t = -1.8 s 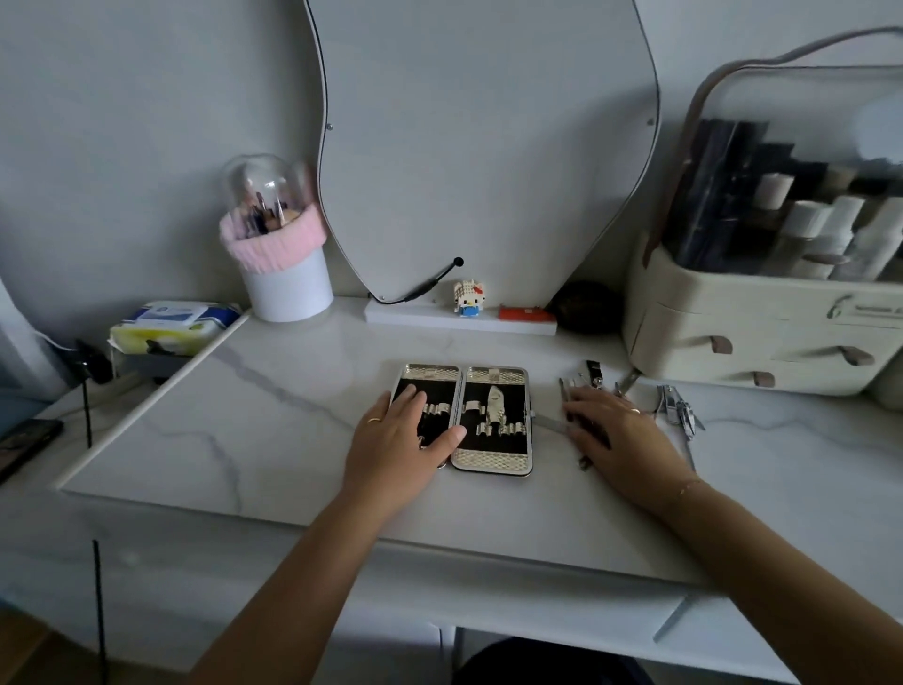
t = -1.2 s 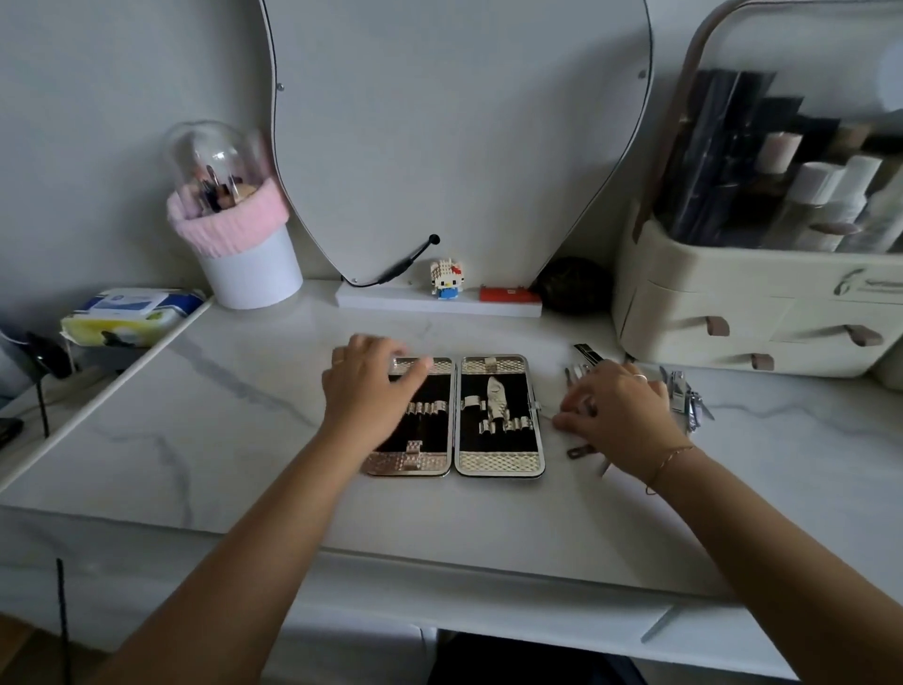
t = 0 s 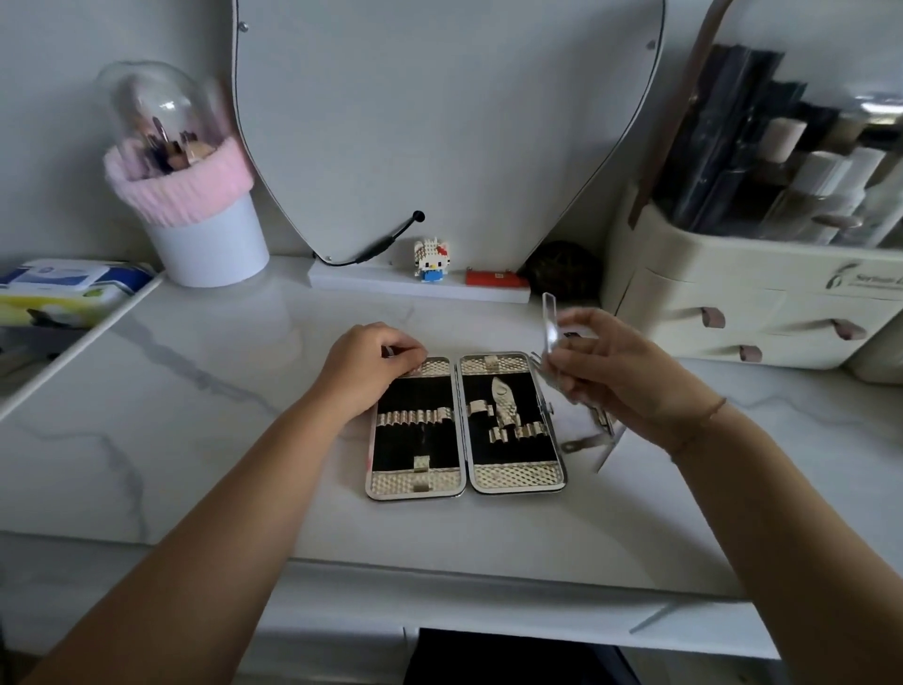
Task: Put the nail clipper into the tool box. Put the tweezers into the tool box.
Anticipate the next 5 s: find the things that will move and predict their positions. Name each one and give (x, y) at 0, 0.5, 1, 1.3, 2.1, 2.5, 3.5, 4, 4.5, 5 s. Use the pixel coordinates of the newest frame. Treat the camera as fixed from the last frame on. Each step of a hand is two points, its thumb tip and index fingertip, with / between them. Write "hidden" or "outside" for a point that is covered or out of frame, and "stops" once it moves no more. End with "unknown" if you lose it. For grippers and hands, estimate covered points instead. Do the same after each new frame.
flat metal nail file: (550, 332) (476, 371) (478, 393) (479, 416) stops
short flat metal tweezers: (584, 443) (584, 443) (584, 443) (584, 443) (583, 449) (589, 447) (438, 352) (443, 355) (439, 367) (436, 370)
left hand: (425, 350)/(426, 351) (425, 350)/(427, 350) (425, 349)/(428, 348) (425, 350)/(426, 348) (421, 350)/(425, 348) (420, 350)/(423, 348) (429, 355)/(426, 347) (429, 361)/(429, 347) (399, 359)/(398, 353) (398, 357)/(398, 352)
right hand: (547, 360)/(547, 329) (470, 366)/(458, 323) (474, 377)/(466, 329) (473, 375)/(460, 361) (579, 451)/(581, 442) (580, 452)/(582, 443) (447, 342)/(453, 346) (459, 358)/(458, 348) (459, 363)/(457, 354) (458, 364)/(456, 356)

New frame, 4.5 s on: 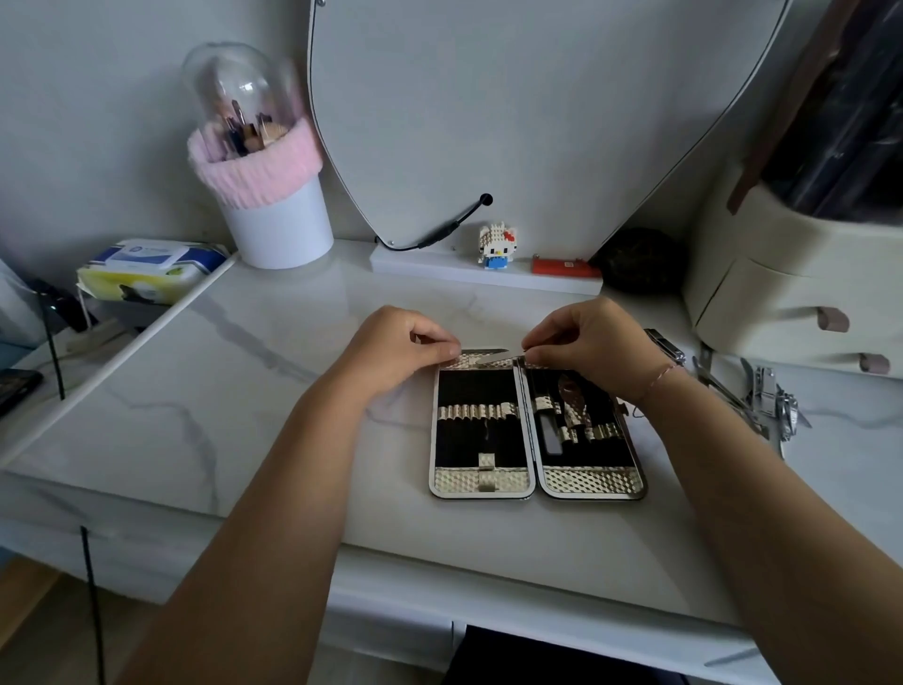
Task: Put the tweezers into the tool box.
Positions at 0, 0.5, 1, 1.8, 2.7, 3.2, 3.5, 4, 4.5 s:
short flat metal tweezers: (502, 359) (499, 362) (496, 360) (498, 360) (479, 361) stops
slim flat metal cuticle pusher: (638, 378) (638, 378) (638, 378) (638, 378) (638, 378) (638, 378) (638, 378) (638, 371) (612, 359)
right hand: (525, 356)/(523, 346) (524, 357)/(522, 349) (524, 357)/(510, 349) (522, 357)/(520, 352) (489, 362)/(498, 362) (503, 352)/(503, 346) (643, 338)/(645, 334) (618, 357)/(631, 361) (597, 320)/(595, 295)

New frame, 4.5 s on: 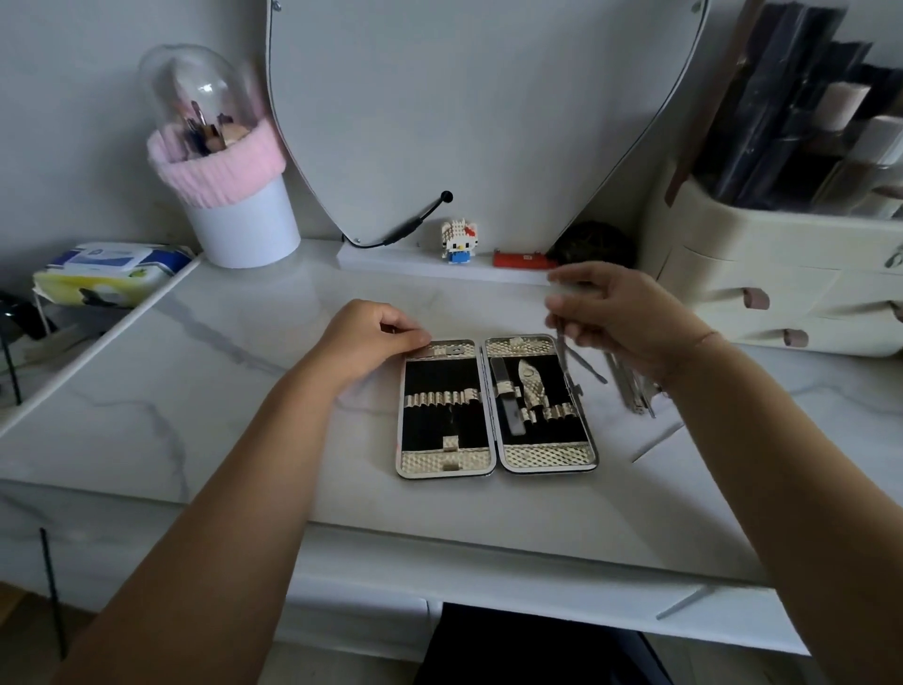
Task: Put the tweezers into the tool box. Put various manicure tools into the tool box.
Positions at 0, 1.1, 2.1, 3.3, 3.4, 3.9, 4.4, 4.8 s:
slim flat metal cuticle pusher: (562, 339) (447, 371) (448, 391) stops
thin metal blemish needle: (657, 442) (657, 442) (657, 442) (657, 442) (657, 442) (657, 442) (677, 492) (700, 540)
right hand: (548, 305)/(547, 282) (433, 339)/(445, 334) (578, 322)/(584, 320) (599, 357)/(606, 369) (615, 359)/(615, 372) (633, 391)/(619, 374) (647, 523)/(644, 447) (657, 558)/(659, 506)

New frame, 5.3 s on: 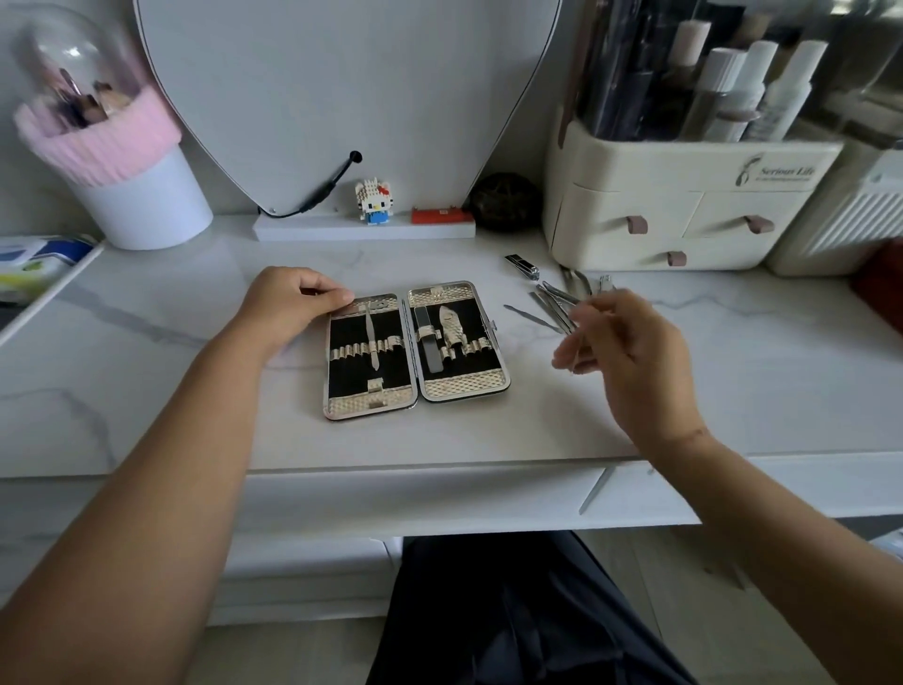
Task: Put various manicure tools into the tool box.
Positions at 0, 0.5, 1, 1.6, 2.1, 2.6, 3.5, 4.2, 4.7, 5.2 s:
thin metal blemish needle: (584, 336) (495, 311) (493, 274) (479, 299) (479, 328) (477, 341) stops
right hand: (581, 310)/(569, 324) (500, 309)/(485, 306) (501, 260)/(472, 274) (477, 280)/(480, 276) (463, 303)/(465, 304) (533, 254)/(529, 252) (554, 308)/(568, 315) (551, 292)/(545, 284) (549, 289)/(551, 297) (548, 300)/(567, 304)

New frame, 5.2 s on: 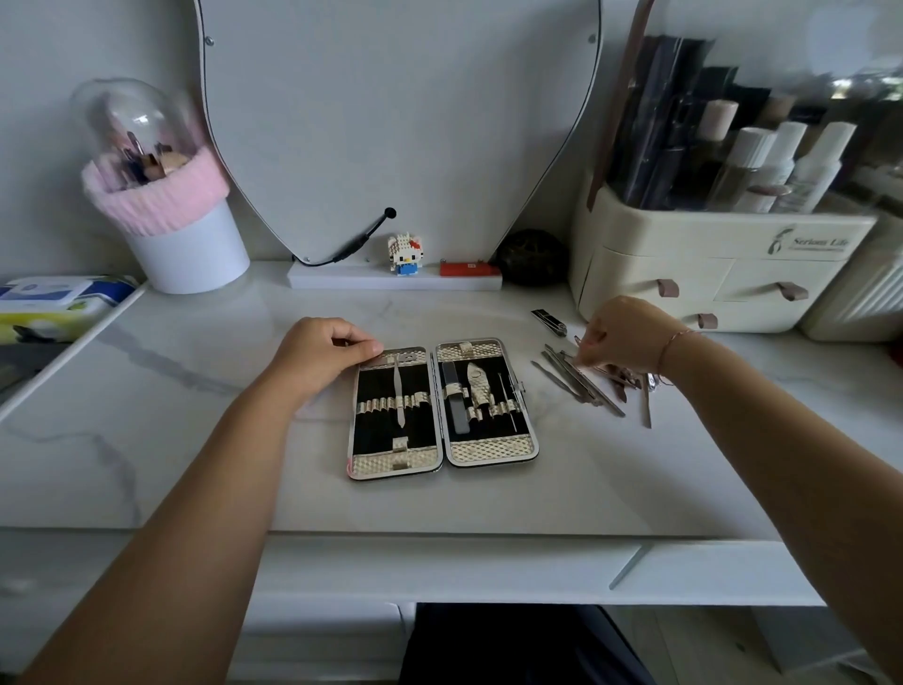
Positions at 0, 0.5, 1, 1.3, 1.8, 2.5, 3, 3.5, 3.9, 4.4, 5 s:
thin metal ear pick: hidden (626, 383) (621, 358) (548, 318) (467, 350) (465, 373) (470, 399) (469, 401) (476, 407) stops
metal cuticle nipper: (610, 370) (610, 370) (610, 370) (610, 370) (610, 370) (610, 370) (610, 370) (610, 370) (610, 370) (610, 361) (516, 328)
left hand: (383, 347)/(380, 345) (383, 347)/(380, 344) (382, 348)/(379, 345) (383, 347)/(380, 344) (384, 346)/(378, 345) (384, 346)/(380, 345) (385, 347)/(383, 343) (386, 346)/(382, 343) (384, 346)/(381, 345) (384, 347)/(381, 345) (504, 368)/(490, 342)
right hand: (576, 358)/(596, 363) (603, 377)/(629, 383) (608, 369)/(632, 379) (542, 349)/(541, 353) (464, 368)/(451, 321) (461, 370)/(449, 336) (467, 367)/(457, 362) (479, 358)/(463, 365) (584, 318)/(577, 311) (594, 350)/(606, 368) (499, 311)/(500, 326)

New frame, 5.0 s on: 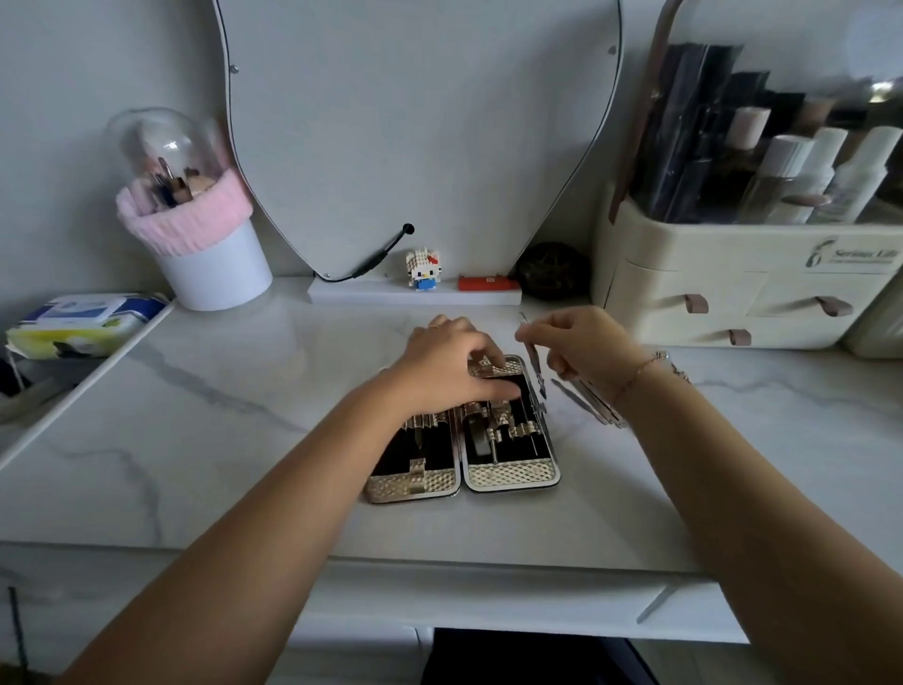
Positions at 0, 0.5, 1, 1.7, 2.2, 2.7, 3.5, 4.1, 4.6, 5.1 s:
metal cuticle nipper: (533, 356) (531, 369) (512, 365) (492, 362) (504, 371) (497, 383) (495, 393) (490, 400) stops
left hand: (522, 388)/(508, 360) (519, 401)/(498, 381) (510, 377)/(495, 378) (508, 375)/(492, 374) (504, 375)/(490, 375) (503, 381)/(488, 375) (502, 381)/(487, 373) (491, 347)/(484, 360) (473, 325)/(476, 355) (478, 329)/(482, 357)
right hand: (518, 329)/(519, 344) (520, 338)/(526, 354) (504, 337)/(510, 349) (482, 348)/(491, 356) (508, 364)/(508, 353) (497, 365)/(496, 363) (491, 369)/(501, 366) (479, 380)/(487, 380) (483, 392)/(496, 388) (489, 394)/(490, 387)

